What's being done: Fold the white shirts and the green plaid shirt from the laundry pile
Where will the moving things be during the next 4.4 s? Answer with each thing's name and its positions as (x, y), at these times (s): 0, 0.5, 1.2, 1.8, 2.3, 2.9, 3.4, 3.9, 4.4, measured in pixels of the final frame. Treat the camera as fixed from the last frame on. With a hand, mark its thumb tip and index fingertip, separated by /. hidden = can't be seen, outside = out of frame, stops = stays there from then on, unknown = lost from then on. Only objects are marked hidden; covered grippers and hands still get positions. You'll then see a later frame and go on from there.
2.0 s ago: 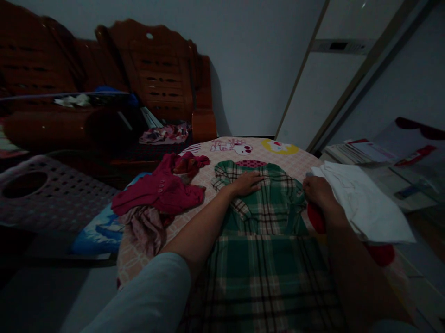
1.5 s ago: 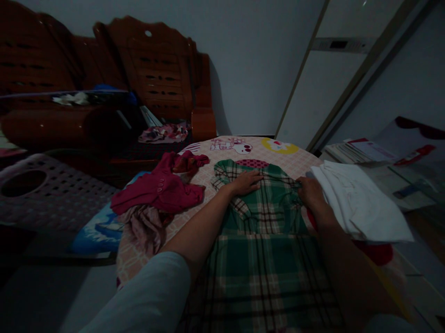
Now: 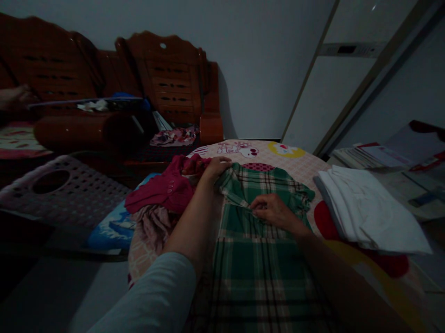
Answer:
left hand: (233, 165)/(231, 162) (232, 174)/(232, 173) (252, 167)/(255, 159) (231, 167)/(230, 163) (227, 167)/(230, 161) (230, 167)/(232, 166) (229, 166)/(232, 165) unknown
right hand: (254, 213)/(251, 212) (257, 218)/(248, 210) (256, 217)/(257, 212) (267, 192)/(266, 194) (270, 177)/(265, 175) (268, 181)/(264, 180) (268, 180)/(264, 180) (269, 179)/(266, 177) (267, 181)/(265, 182)

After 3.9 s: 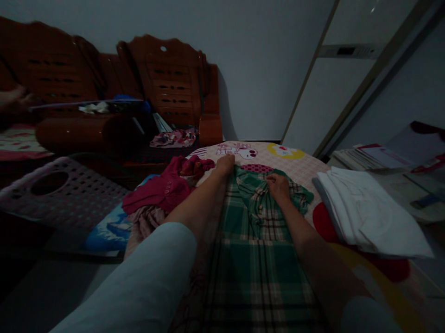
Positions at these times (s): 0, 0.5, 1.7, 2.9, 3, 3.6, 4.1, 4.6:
green plaid shirt: (259, 244) (258, 243) (259, 244) (258, 245) (258, 245) (268, 248) stops
right hand: (268, 181)/(264, 179) (265, 182)/(264, 183) (267, 181)/(265, 181) (270, 180)/(267, 179) (270, 180)/(267, 180) (305, 151)/(301, 153) (308, 182)/(306, 184) (311, 195)/(305, 193)

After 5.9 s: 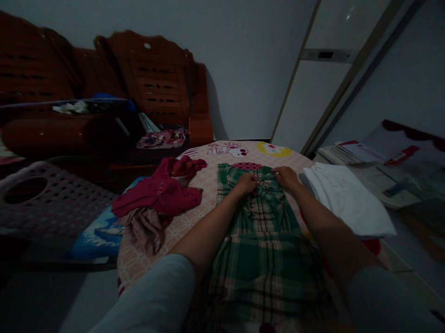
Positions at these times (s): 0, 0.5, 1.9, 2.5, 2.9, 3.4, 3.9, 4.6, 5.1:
left hand: (257, 184)/(260, 185) (251, 179)/(254, 176) (250, 171)/(258, 167) (252, 177)/(252, 175) (247, 175)/(250, 172) (249, 176)/(251, 176) (247, 174)/(249, 175) (247, 174)/(248, 175) (244, 174)/(245, 173)
right hand: (276, 175)/(271, 171) (269, 167)/(268, 165) (280, 202)/(276, 202) (269, 208)/(265, 210) (264, 216)/(260, 220) (281, 174)/(275, 171) (276, 170)/(274, 169) (278, 169)/(275, 169) (278, 169)/(274, 164)

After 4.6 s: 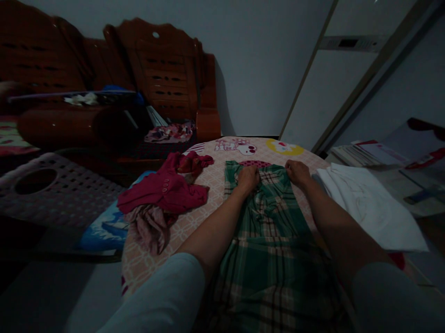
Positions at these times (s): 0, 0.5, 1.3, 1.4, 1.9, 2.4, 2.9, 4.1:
left hand: (256, 173)/(257, 173) (252, 172)/(253, 171) (245, 195)/(243, 198) (241, 214)/(237, 217) (237, 242)/(238, 235) (234, 246)/(236, 236) (224, 241)/(226, 232) (214, 224)/(218, 219)
right hand: (289, 169)/(286, 168) (289, 169)/(284, 163) (317, 234)/(323, 245) (319, 236)/(325, 246) (332, 240)/(332, 250) (334, 261)/(330, 258) (324, 246)/(322, 241) (334, 238)/(329, 239)

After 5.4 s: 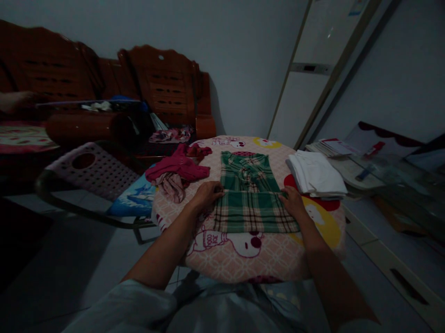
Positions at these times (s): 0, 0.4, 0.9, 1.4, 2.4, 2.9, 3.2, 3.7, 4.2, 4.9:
green plaid shirt: (251, 194) (252, 194) (252, 193) (250, 178) (247, 177) (247, 180) (246, 179) (249, 176) stops
left hand: (222, 195)/(223, 192) (224, 194)/(225, 191) (225, 194)/(228, 191) (221, 155)/(225, 153) (218, 159)/(217, 156) (220, 158)/(218, 156) (223, 155)/(219, 151) (225, 149)/(223, 142) (214, 165)/(215, 166) (226, 178)/(221, 180)
right hand: (279, 194)/(278, 192) (282, 194)/(281, 193) (285, 190)/(282, 189) (279, 154)/(275, 153) (272, 164)/(269, 166) (267, 159)/(266, 159) (265, 158)/(263, 157) (269, 151)/(268, 148) (281, 175)/(278, 178) (280, 184)/(280, 186)

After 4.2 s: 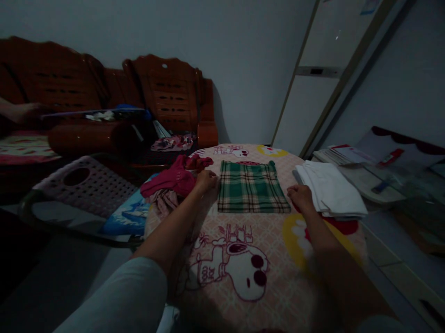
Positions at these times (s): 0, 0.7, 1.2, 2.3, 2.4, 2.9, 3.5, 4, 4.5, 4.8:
green plaid shirt: (250, 188) (252, 189) (253, 188) (250, 212) stops
left hand: (215, 178)/(216, 178) (228, 195)/(221, 197) (226, 198)/(223, 197) (215, 236)/(223, 218) (215, 226)/(221, 214) (281, 227)/(288, 218) (279, 238)/(289, 224) (279, 237)/(288, 223) (280, 238)/(290, 224) (281, 226)/(288, 217)
right hand: (289, 190)/(286, 193) (288, 201)/(288, 203) (285, 204)/(286, 199) (289, 237)/(286, 237) (287, 231)/(284, 233) (284, 187)/(284, 192) (276, 175)/(276, 182) (276, 181)/(276, 179) (265, 185)/(260, 182) (268, 184)/(263, 179)

